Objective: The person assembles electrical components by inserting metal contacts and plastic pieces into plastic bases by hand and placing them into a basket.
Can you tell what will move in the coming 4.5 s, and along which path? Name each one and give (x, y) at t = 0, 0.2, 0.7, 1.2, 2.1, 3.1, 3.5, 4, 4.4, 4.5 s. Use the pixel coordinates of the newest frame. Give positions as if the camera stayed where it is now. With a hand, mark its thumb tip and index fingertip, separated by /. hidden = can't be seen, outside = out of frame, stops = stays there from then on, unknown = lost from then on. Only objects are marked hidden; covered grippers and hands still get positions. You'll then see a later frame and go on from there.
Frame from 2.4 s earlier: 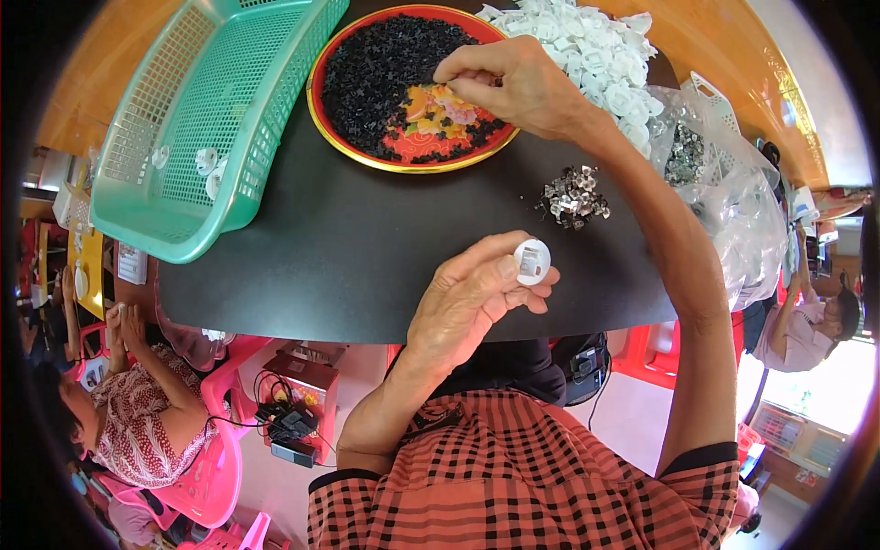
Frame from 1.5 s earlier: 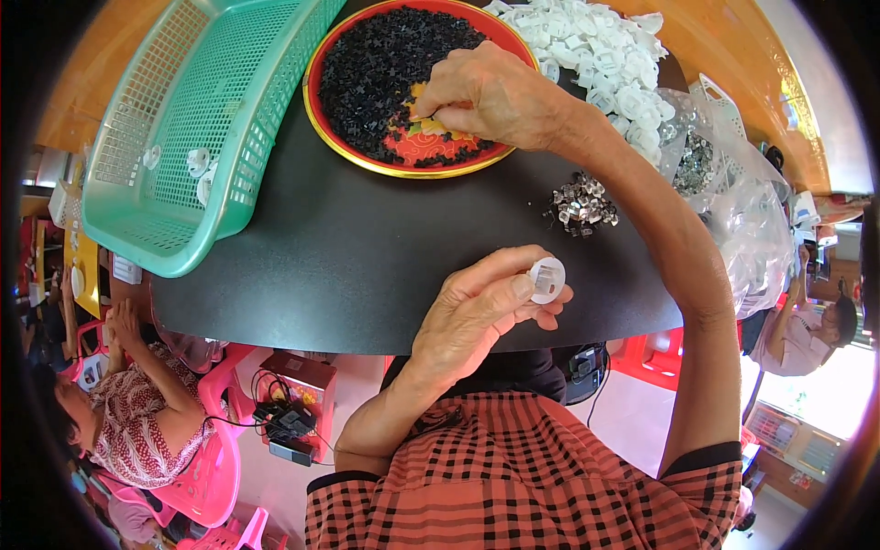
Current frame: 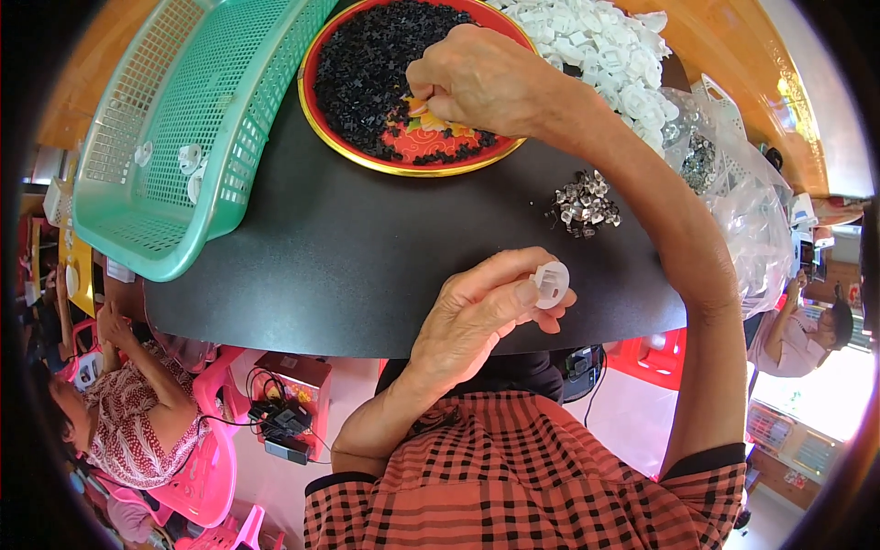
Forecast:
round white plastic base: (550, 285) (550, 282) (531, 269) (521, 255) (529, 257) stops
small black plastic piece: hidden (418, 92) (484, 160) (547, 231) (540, 239) (547, 239) (552, 250) stops
left hand: (526, 285)/(551, 259) (527, 286)/(554, 257) (502, 269)/(533, 240) (490, 249)/(523, 233) (501, 247)/(532, 236) stops
right hand: (434, 102)/(433, 91) (444, 97)/(438, 90) (501, 164)/(487, 153) (558, 241)/(550, 227) (557, 247)/(554, 238) (558, 251)/(547, 235) (555, 262)/(549, 250) (565, 255)/(560, 251) stops

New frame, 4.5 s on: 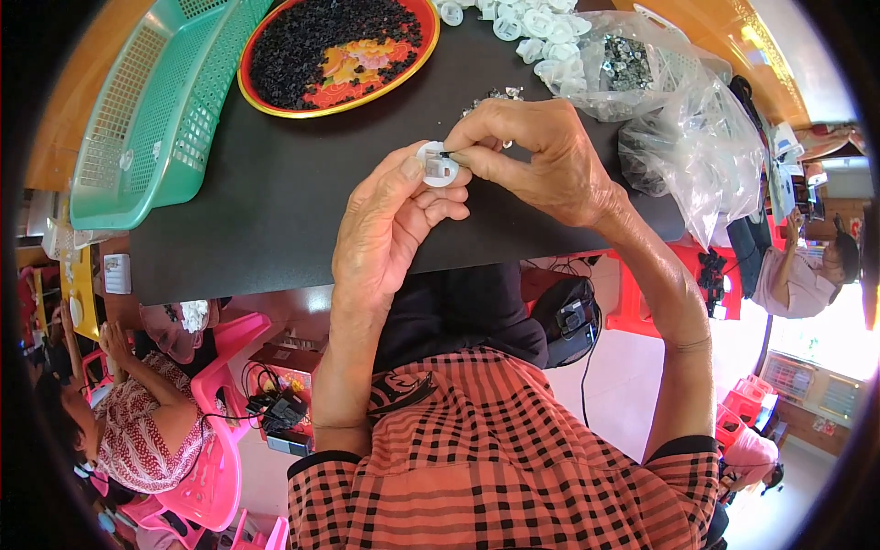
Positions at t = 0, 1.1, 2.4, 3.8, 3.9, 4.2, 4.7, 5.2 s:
round white plastic base: (437, 164) (442, 169) (444, 169) (440, 169) (440, 169) (441, 174) (444, 172) (447, 181)
left hand: (403, 158)/(440, 146) (409, 161)/(449, 152) (416, 159)/(454, 151) (407, 156)/(457, 167) (407, 157)/(456, 170) (412, 156)/(455, 165) (416, 158)/(461, 170) (425, 162)/(462, 161)
right hand: (467, 156)/(460, 145) (467, 156)/(467, 156) (465, 156)/(473, 154) (471, 162)/(446, 141) (470, 170)/(443, 144) (462, 189)/(452, 157) (470, 175)/(447, 153) (467, 177)/(453, 165)

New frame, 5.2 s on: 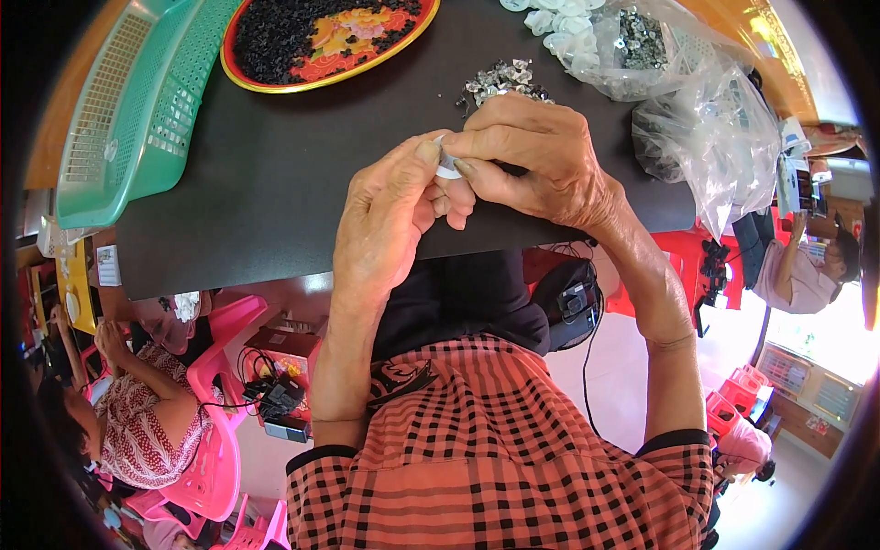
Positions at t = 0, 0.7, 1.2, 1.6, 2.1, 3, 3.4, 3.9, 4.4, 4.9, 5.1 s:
round white plastic base: (448, 161) (454, 153) (461, 157) (466, 161) (467, 162) (470, 166) (465, 160) (457, 156) stops
small black plastic piece: hidden (452, 142) (461, 148) (467, 151) (466, 152) (471, 158) (465, 151) (461, 150) stops
left hand: (424, 140)/(466, 139) (424, 143)/(464, 132) (438, 145)/(470, 136) (440, 149)/(475, 143) (442, 149)/(476, 146) (446, 150)/(481, 156) (439, 149)/(475, 148) (430, 146)/(460, 131) (443, 151)/(473, 142) (445, 154)/(468, 139) (449, 156)/(471, 138)
right hand: (471, 157)/(455, 143) (484, 173)/(460, 132) (485, 179)/(472, 148) (485, 173)/(473, 148) (486, 171)/(483, 144) (489, 179)/(484, 149) (487, 173)/(484, 148) (480, 179)/(473, 151) (507, 162)/(504, 142) (499, 177)/(493, 152) (487, 185)/(470, 162)

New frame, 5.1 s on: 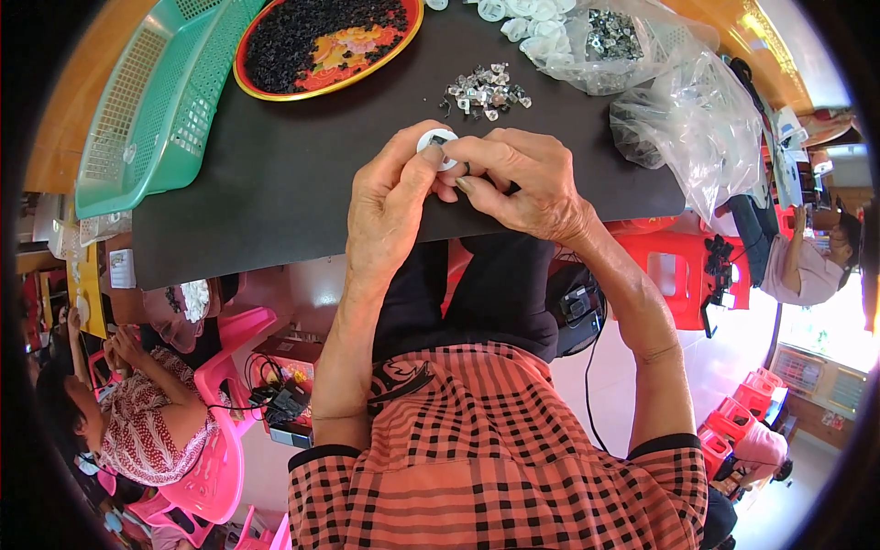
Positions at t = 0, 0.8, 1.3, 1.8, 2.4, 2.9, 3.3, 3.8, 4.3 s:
round white plastic base: (437, 148) (441, 148) (433, 143) (441, 147) (448, 153) (449, 155) (453, 156) (455, 147) (342, 110)
small black plastic piece: (439, 140) (439, 138) (435, 136) hidden hidden (451, 148) (455, 147) (457, 140) hidden
left hand: (430, 148)/(451, 133) (421, 137)/(445, 129) (411, 132)/(446, 129) (419, 136)/(450, 132) (444, 154)/(461, 142) (437, 154)/(454, 140) (462, 173)/(455, 137) (464, 163)/(456, 131) (328, 114)/(337, 80)
right hand: (469, 176)/(450, 152) (461, 174)/(449, 147) (475, 153)/(466, 123) (461, 170)/(448, 139) (465, 172)/(457, 146) (474, 172)/(463, 138) (482, 163)/(467, 138) (483, 158)/(465, 130) (485, 155)/(478, 116)

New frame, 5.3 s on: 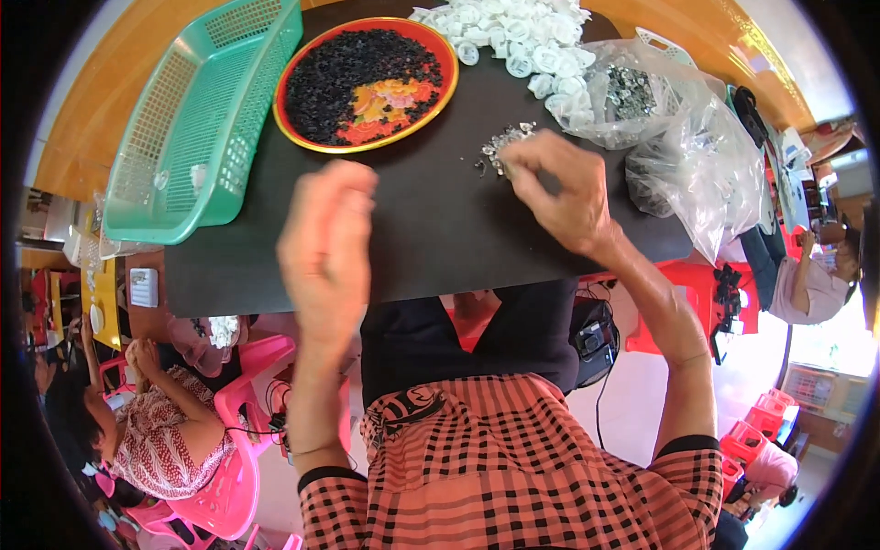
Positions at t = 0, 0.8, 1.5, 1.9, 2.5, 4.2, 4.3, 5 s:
round white plastic base: (467, 54) (467, 54) (467, 54) (467, 50) (471, 81) (468, 207) stops
left hand: (349, 194)/(359, 174) (444, 220)/(450, 203) (446, 208)/(440, 184) (448, 212)/(442, 190) (442, 207)/(441, 186) (466, 217)/(466, 186) (466, 216)/(465, 186) (456, 209)/(458, 188)
right hand: (518, 167)/(508, 157) (482, 160)/(483, 160) (504, 168)/(500, 162) (482, 59)/(466, 38) (484, 77)/(472, 65) (486, 213)/(493, 206) stops

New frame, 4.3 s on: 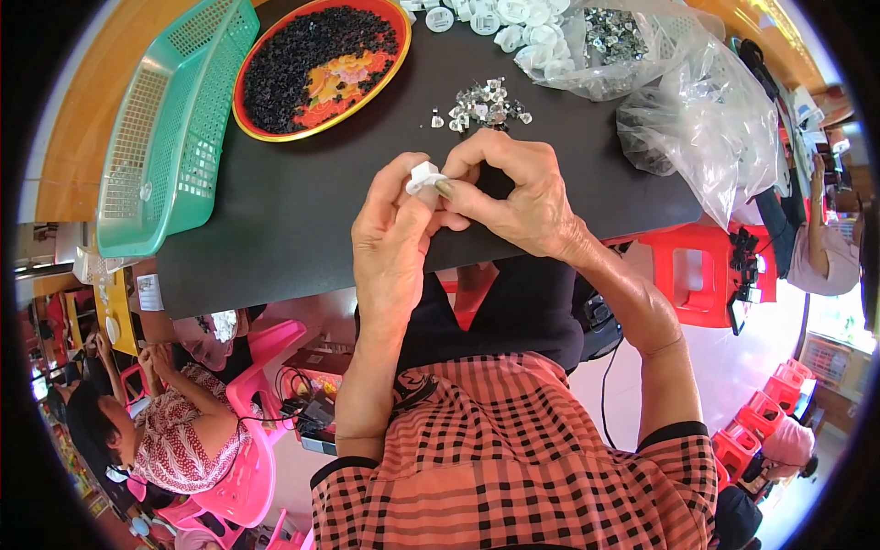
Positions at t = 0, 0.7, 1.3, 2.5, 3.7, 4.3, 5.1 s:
round white plastic base: (425, 180) (425, 173) (434, 178) (394, 190) (406, 185) (401, 182) (411, 191)
small metal contact: hidden hidden hidden (469, 99) hidden (410, 183) (420, 185)
left hand: (428, 191)/(427, 157) (416, 184)/(417, 160) (401, 174)/(427, 165) (353, 184)/(389, 166) (369, 168)/(410, 160) (363, 171)/(401, 158) (377, 170)/(417, 158)
right hand: (449, 185)/(457, 178) (450, 182)/(463, 172) (450, 177)/(452, 170) (489, 102)/(489, 97) (429, 186)/(418, 182) (433, 189)/(416, 178) (435, 185)/(406, 178)

